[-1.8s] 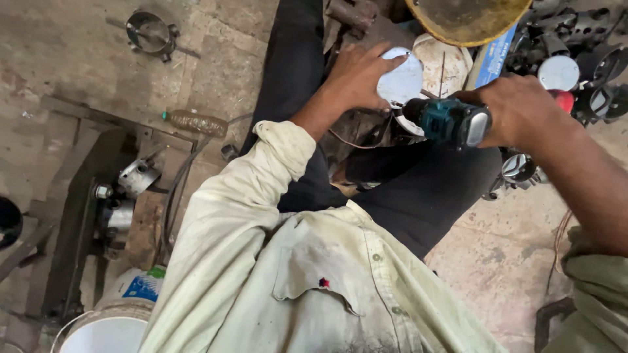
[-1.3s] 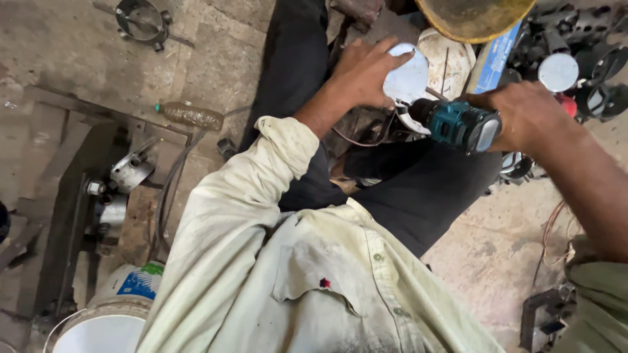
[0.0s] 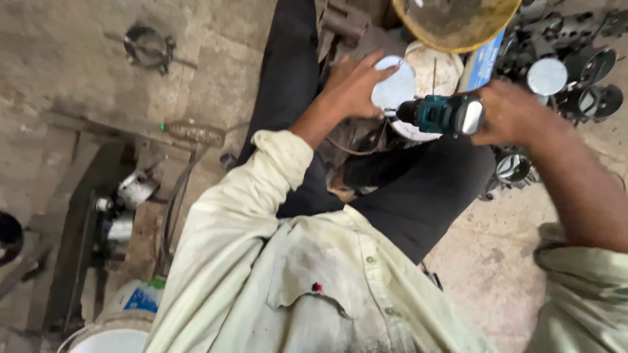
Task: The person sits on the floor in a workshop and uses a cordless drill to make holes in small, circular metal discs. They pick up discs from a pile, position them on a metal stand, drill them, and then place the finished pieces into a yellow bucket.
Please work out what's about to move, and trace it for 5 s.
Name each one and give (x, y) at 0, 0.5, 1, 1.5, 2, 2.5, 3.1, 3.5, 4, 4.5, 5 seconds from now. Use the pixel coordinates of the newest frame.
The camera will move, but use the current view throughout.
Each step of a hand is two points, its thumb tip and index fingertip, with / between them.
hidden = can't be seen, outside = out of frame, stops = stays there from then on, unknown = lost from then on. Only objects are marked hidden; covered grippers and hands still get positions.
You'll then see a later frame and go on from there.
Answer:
teal cordless drill: (444, 115) (466, 99) (441, 111) (436, 115) (452, 64) (441, 53) (439, 56) (436, 54) (487, 108) (395, 244) (391, 245)
metal cylinder with attached disc base: (392, 83) (403, 89) (410, 93) (400, 94) (398, 93) (395, 95) (392, 99) (393, 99) (394, 94) (413, 79) (456, 128)
left hand: (379, 117)/(399, 63) (379, 120)/(387, 51) (377, 126)/(385, 54) (374, 126)/(378, 56) (373, 126)/(385, 54) (373, 128)/(387, 57) (368, 132)/(382, 61) (370, 131)/(383, 60) (366, 125)/(381, 53) (369, 98)/(378, 55) (419, 99)/(454, 98)
right hand: (463, 137)/(453, 99) (434, 117)/(443, 104) (417, 127)/(425, 108) (414, 134)/(423, 116) (450, 101)/(457, 67) (455, 88)/(457, 64) (454, 90)/(452, 59) (451, 89)/(451, 56) (489, 140)/(491, 119) (401, 260)/(407, 221) (400, 259)/(402, 221)

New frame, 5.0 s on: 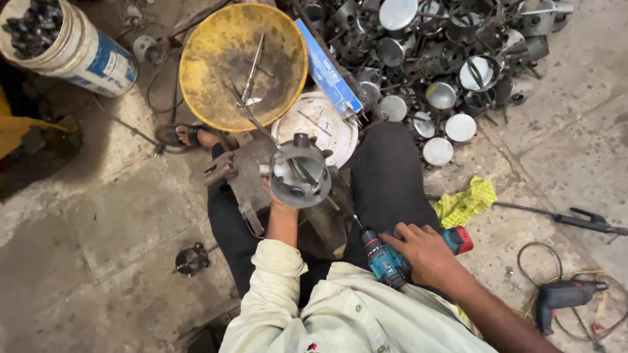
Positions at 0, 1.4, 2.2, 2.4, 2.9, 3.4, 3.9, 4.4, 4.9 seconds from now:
teal cordless drill: (389, 263) (412, 250) stops
metal cylinder with attached disc base: (299, 175) outside (435, 2) (433, 12) stops
open dark metal cylinder with rod handle: (192, 260) (192, 260) (192, 260) (192, 260) (213, 257) (257, 196) (297, 157) (295, 165) (295, 165)
steel cylinder with ports and rods: (249, 349) (249, 349) (249, 349) (249, 349) (249, 349) (249, 349) (249, 349) (249, 349) outside
left hand: (278, 173)/(303, 141) (185, 216)/(183, 205) (229, 252)/(221, 255) (233, 256)/(223, 258) (202, 267)/(196, 272) (255, 202)/(244, 187) (270, 167)/(270, 162) (241, 340)/(234, 345) outside
right hand: (413, 264)/(380, 235) outside (367, 124)/(365, 117) (350, 140)/(344, 130) (352, 143)/(344, 131) (399, 218)/(379, 202) (443, 208)/(428, 192) (435, 220)/(420, 202) (431, 230)/(418, 207)

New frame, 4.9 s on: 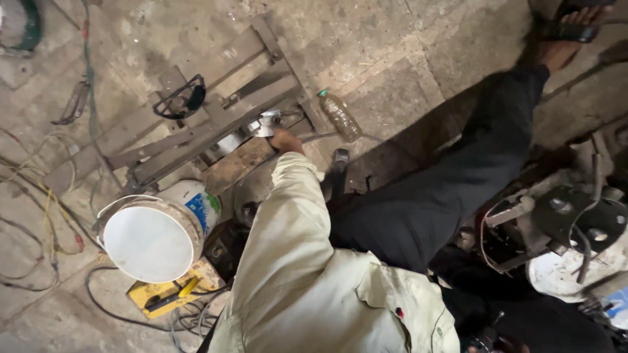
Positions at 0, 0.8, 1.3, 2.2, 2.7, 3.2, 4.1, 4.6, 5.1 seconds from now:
teal cordless drill: (483, 341) outside outside outside outside outside outside outside outside
steel cylinder with ports and rods: (264, 124) (331, 146) (514, 185) outside outside outside outside outside outside
round silver metal disc: hidden (335, 149) (490, 161) (605, 296) (621, 304) (625, 308) (627, 289) outside outside
left hand: (274, 116)/(273, 121) (303, 119)/(303, 118) (463, 133)/(480, 131) (600, 292)/(595, 241) (614, 305)/(607, 247) (617, 309)/(608, 248) (627, 286)/(619, 241) outside/(622, 243) outside
right hand: (464, 334)/(486, 321) outside/(485, 342) outside outside/(532, 352) outside outside (557, 351)/(574, 343) outside/(587, 350) outside

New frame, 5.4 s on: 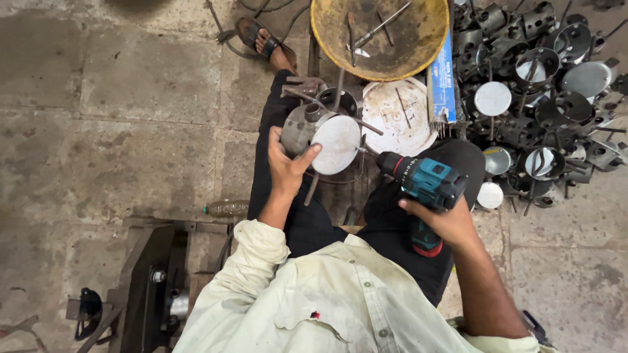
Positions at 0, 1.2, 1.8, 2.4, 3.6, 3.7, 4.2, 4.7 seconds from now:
teal cordless drill: (430, 182) (505, 183) (501, 177) (491, 176) (496, 179) (495, 181) (499, 175) (495, 174)
steel cylinder with ports and rods: (309, 132) (391, 15) outside outside outside outside outside outside
round silver metal disc: (336, 145) (386, 23) (388, 17) (411, 25) (406, 16) (403, 19) (408, 14) (413, 1)
left hand: (319, 144)/(296, 137) outside/(372, 8) (370, 39)/outside (410, 21)/outside (407, 30)/outside (407, 35)/outside (401, 7)/outside (397, 4)/outside
right hand: (403, 206)/(413, 184) (471, 179)/(480, 170) (468, 177)/(473, 167) (458, 177)/(463, 168) (462, 181)/(468, 171) (460, 181)/(463, 171) (465, 178)/(466, 168) (462, 178)/(469, 163)

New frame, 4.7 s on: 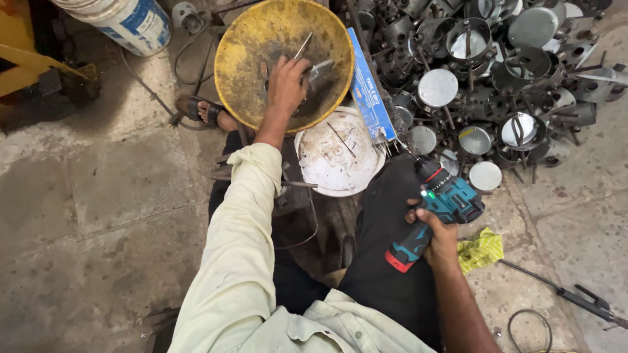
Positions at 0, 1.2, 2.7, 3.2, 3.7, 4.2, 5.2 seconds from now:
teal cordless drill: (450, 198) (365, 155) (390, 183) (387, 202) (417, 196) (409, 193) (390, 223)
steel cylinder with ports and rods: (275, 83) (287, 96) stops
round silver metal disc: (316, 71) (285, 168) (305, 197) (316, 203) (314, 140) (327, 155) (299, 205)
left hand: (304, 78)/(308, 64) (273, 170)/(263, 158) (298, 180)/(300, 173) (310, 183)/(309, 178) (338, 131)/(336, 125) (324, 139)/(312, 119) (297, 185)/(301, 174)
right hand: (421, 213)/(424, 194) (359, 180)/(370, 172) (373, 208)/(375, 190) (371, 230)/(368, 214) (397, 218)/(397, 199) (386, 215)/(388, 197) (363, 244)/(365, 227)

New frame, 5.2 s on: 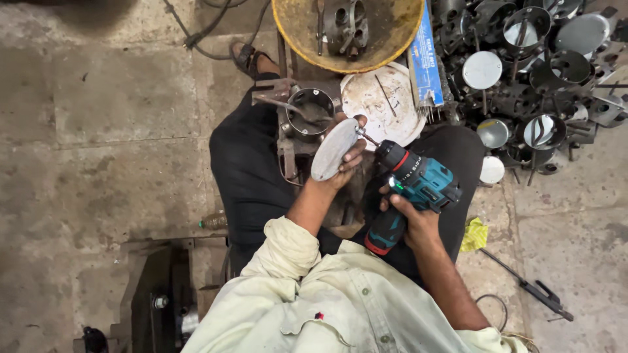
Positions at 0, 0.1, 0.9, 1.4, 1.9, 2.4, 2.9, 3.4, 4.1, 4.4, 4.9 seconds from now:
teal cordless drill: (424, 182) (425, 183) (430, 189) (432, 189) (437, 192) (430, 200) (427, 202) (427, 203) stops
round silver metal disc: (335, 149) (336, 151) (341, 160) (347, 163) (349, 178) (343, 199) (340, 203) stops
left hand: (336, 128)/(344, 117) (338, 129)/(344, 117) (350, 131)/(350, 132) (355, 135)/(354, 136) (357, 150)/(352, 147) (346, 176)/(342, 163) (347, 177)/(347, 165) (346, 177)/(346, 166) (344, 177)/(342, 168) stops
right hand: (393, 199)/(395, 184) (393, 200)/(393, 187) (398, 205)/(398, 187) (398, 203)/(398, 191) (401, 213)/(403, 194) (401, 223)/(399, 202) (396, 226)/(394, 205) (396, 228)/(394, 206) stops

